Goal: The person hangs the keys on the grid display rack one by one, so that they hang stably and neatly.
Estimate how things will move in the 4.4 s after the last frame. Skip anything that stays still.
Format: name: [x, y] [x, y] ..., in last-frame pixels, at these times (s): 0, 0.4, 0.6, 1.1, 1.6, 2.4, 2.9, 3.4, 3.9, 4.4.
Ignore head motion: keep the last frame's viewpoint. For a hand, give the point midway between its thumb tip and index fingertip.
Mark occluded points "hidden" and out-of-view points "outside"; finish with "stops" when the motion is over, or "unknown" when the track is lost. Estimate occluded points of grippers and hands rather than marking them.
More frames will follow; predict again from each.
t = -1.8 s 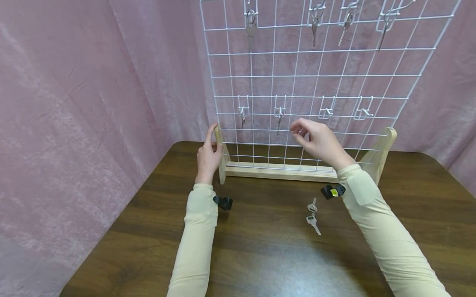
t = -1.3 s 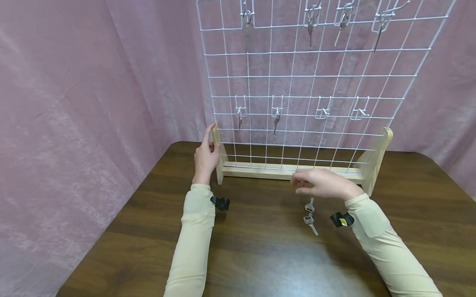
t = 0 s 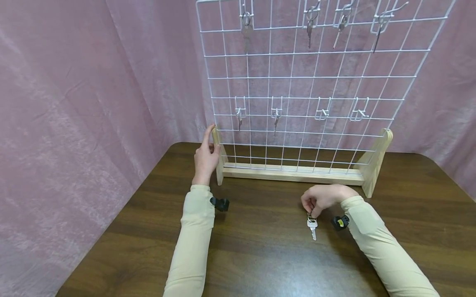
silver key with ring: [312, 227] [313, 226] [311, 223] [312, 202] [311, 187] [314, 170] [324, 139] [327, 127] [323, 124] [322, 124]
right hand: [310, 214] [310, 213] [311, 209] [313, 194] [313, 177] [314, 159] [326, 127] [330, 114] [327, 116] [325, 117]

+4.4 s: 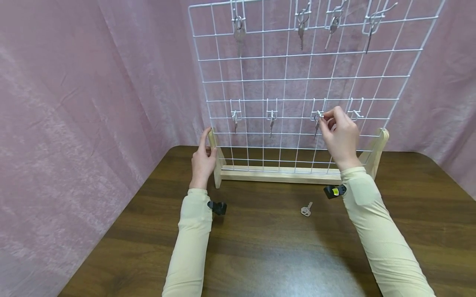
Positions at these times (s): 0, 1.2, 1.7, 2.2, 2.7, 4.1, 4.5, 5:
silver key with ring: [306, 210] [306, 210] [306, 210] hidden hidden [318, 185] [326, 169] [344, 143]
right hand: [320, 117] [300, 174] [298, 198] [300, 210] [300, 211] [315, 180] [322, 162] [346, 134]

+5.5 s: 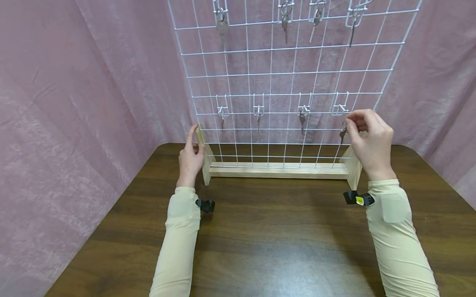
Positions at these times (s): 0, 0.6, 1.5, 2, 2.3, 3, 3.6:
silver key with ring: [343, 134] [344, 126] [340, 120] stops

